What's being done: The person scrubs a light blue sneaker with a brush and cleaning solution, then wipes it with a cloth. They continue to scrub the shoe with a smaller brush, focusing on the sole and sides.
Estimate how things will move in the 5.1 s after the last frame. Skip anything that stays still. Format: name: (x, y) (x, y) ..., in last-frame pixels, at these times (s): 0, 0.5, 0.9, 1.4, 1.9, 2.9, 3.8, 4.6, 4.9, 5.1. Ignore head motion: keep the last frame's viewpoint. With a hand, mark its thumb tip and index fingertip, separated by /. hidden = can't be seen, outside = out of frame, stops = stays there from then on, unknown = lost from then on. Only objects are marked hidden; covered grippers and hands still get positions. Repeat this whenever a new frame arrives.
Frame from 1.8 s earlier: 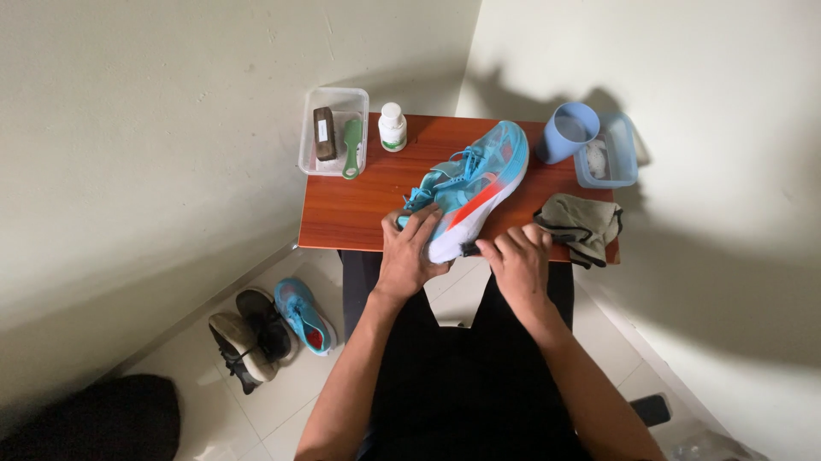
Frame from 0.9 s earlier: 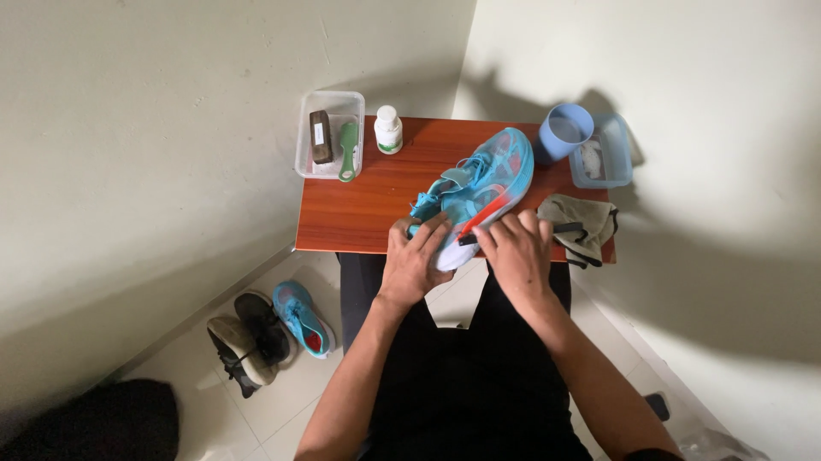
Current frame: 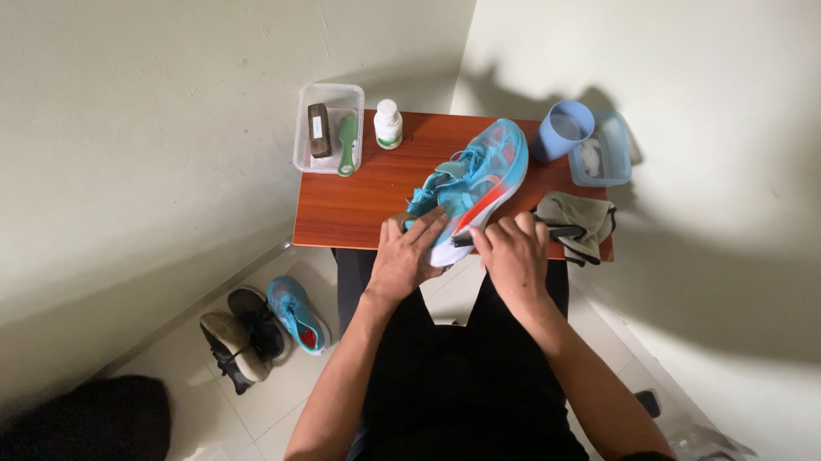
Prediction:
small black brush: (513, 236) (504, 249) (485, 260) (489, 253) (496, 246) (517, 230) (498, 241) (511, 238) (508, 242) (523, 234)
right hand: (466, 232)/(493, 246) (463, 247)/(488, 260) (444, 263)/(472, 272) (450, 256)/(476, 266) (460, 249)/(485, 259) (482, 230)/(506, 243) (465, 241)/(487, 253) (484, 232)/(503, 251) (475, 239)/(497, 254) (490, 231)/(512, 248)

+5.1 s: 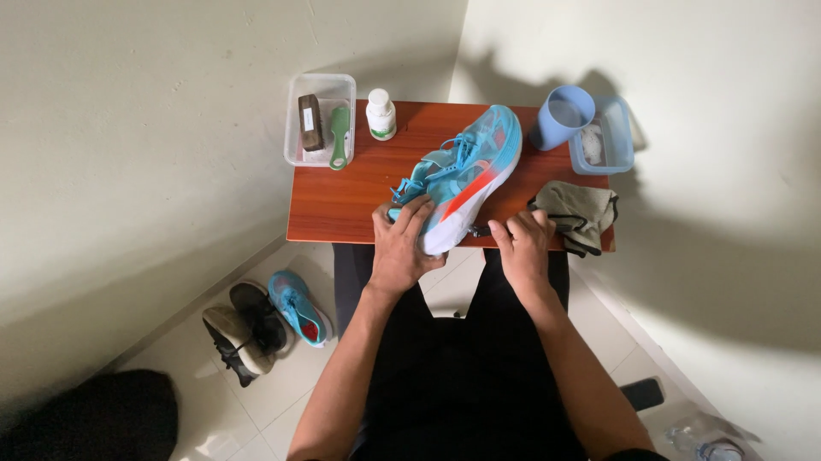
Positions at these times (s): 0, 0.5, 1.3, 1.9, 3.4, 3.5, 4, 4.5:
small black brush: (521, 225) (516, 224) (524, 221) (519, 224) (504, 233) (523, 225) (522, 207) (517, 207)
left hand: (443, 254)/(434, 206) (445, 254)/(436, 205) (449, 261)/(453, 215) (445, 264)/(447, 211) (444, 254)/(432, 201) (446, 254)/(433, 201) (450, 254)/(441, 204) (451, 255)/(444, 207)
right hand: (488, 224)/(510, 240) (475, 221)/(502, 234) (481, 214)/(507, 229) (473, 216)/(500, 230) (456, 243)/(487, 244) (479, 229)/(509, 234) (474, 208)/(504, 215) (466, 214)/(495, 216)

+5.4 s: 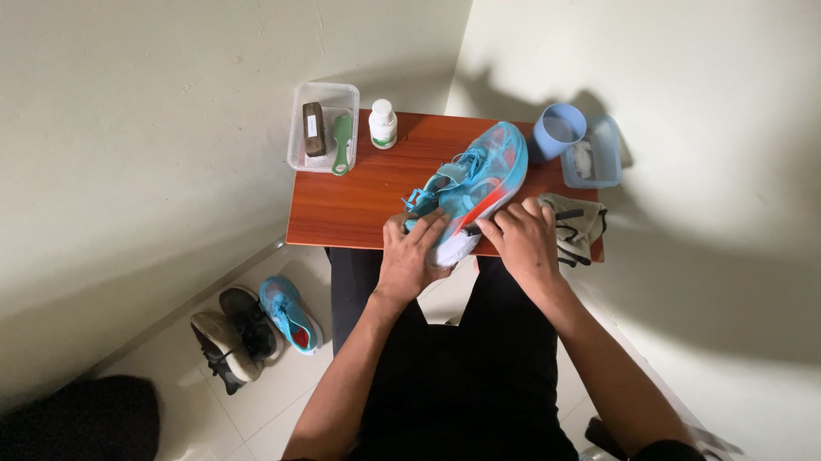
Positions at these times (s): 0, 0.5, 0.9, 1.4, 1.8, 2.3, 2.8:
small black brush: (522, 222) (524, 226) (506, 243) (507, 244) (495, 248) (490, 255) (510, 243)
right hand: (475, 226)/(503, 231) (478, 229)/(505, 235) (458, 249)/(484, 256) (464, 251)/(491, 258) (454, 254)/(481, 262) (445, 264)/(473, 268) (466, 244)/(494, 255)

